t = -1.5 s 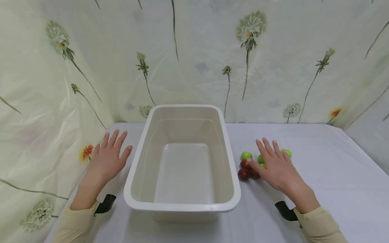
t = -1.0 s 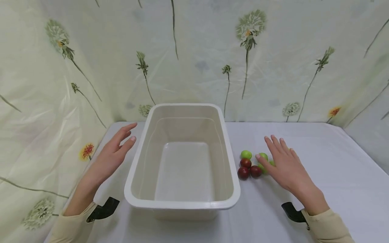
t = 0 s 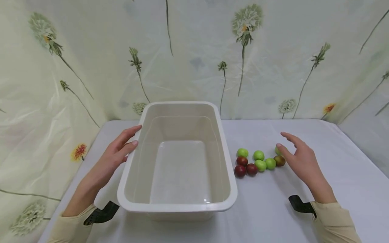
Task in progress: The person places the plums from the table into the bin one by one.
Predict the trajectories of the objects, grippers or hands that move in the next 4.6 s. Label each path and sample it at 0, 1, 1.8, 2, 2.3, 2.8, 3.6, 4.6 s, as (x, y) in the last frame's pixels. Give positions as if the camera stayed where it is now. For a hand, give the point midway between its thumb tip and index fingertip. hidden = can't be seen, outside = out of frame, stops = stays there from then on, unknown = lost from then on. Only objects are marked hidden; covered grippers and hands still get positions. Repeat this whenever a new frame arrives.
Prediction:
green plum: (279, 151) (280, 150) (279, 148) (277, 146) (273, 144) (264, 140) (252, 133) (237, 124)
right hand: (284, 138) (285, 145) (281, 145) (280, 144) (276, 142) (268, 138) (257, 132) (244, 123)

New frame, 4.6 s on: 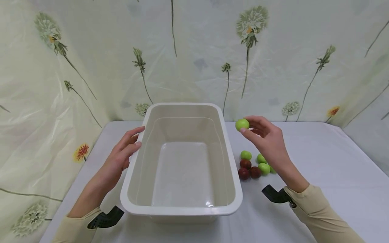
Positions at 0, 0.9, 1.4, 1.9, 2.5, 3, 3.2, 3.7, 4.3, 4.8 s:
green plum: (243, 126) (218, 119) (201, 126) (193, 142) (189, 166) stops
right hand: (248, 125) (224, 120) (208, 127) (201, 142) (202, 141) (205, 132) (208, 130) (226, 128) (248, 131) (264, 139)

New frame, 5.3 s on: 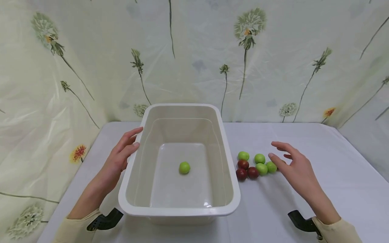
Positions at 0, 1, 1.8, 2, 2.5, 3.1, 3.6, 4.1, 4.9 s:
red and yellow plum: (280, 165) (280, 165) (280, 164) (281, 165) (282, 162) (281, 156) (276, 154) (264, 152) (252, 141)
right hand: (275, 148) (285, 156) (283, 161) (283, 162) (284, 158) (283, 153) (279, 151) (269, 149) (256, 139)

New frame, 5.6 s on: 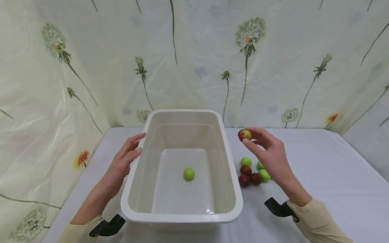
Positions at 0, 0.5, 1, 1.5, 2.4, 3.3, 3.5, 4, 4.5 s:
red and yellow plum: (245, 136) (236, 126) (213, 126) (197, 134) (187, 171) stops
right hand: (250, 134) (243, 126) (221, 127) (206, 136) (203, 143) (211, 133) (216, 133) (233, 133) (250, 137)

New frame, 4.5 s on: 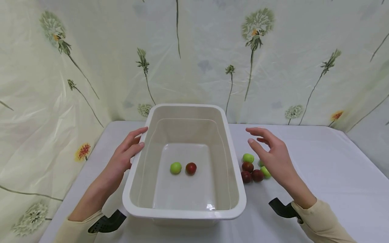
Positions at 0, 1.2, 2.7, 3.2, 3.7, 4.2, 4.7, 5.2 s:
green plum: (278, 171) (278, 171) (278, 168) (278, 165) (273, 163) (267, 157) (260, 150) (253, 143)
right hand: (254, 134) (281, 156) (281, 163) (282, 160) (277, 157) (271, 152) (264, 147) (258, 140)

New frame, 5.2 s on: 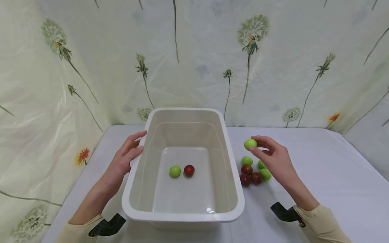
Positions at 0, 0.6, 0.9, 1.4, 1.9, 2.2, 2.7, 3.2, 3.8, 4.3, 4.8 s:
green plum: (250, 145) (246, 135) (243, 128) (232, 121) (213, 120) (205, 124) (197, 137) (198, 139) (207, 160) stops
right hand: (256, 142) (252, 133) (248, 127) (237, 120) (220, 120) (211, 125) (204, 137) (204, 140) (205, 137) (210, 132) (223, 131)

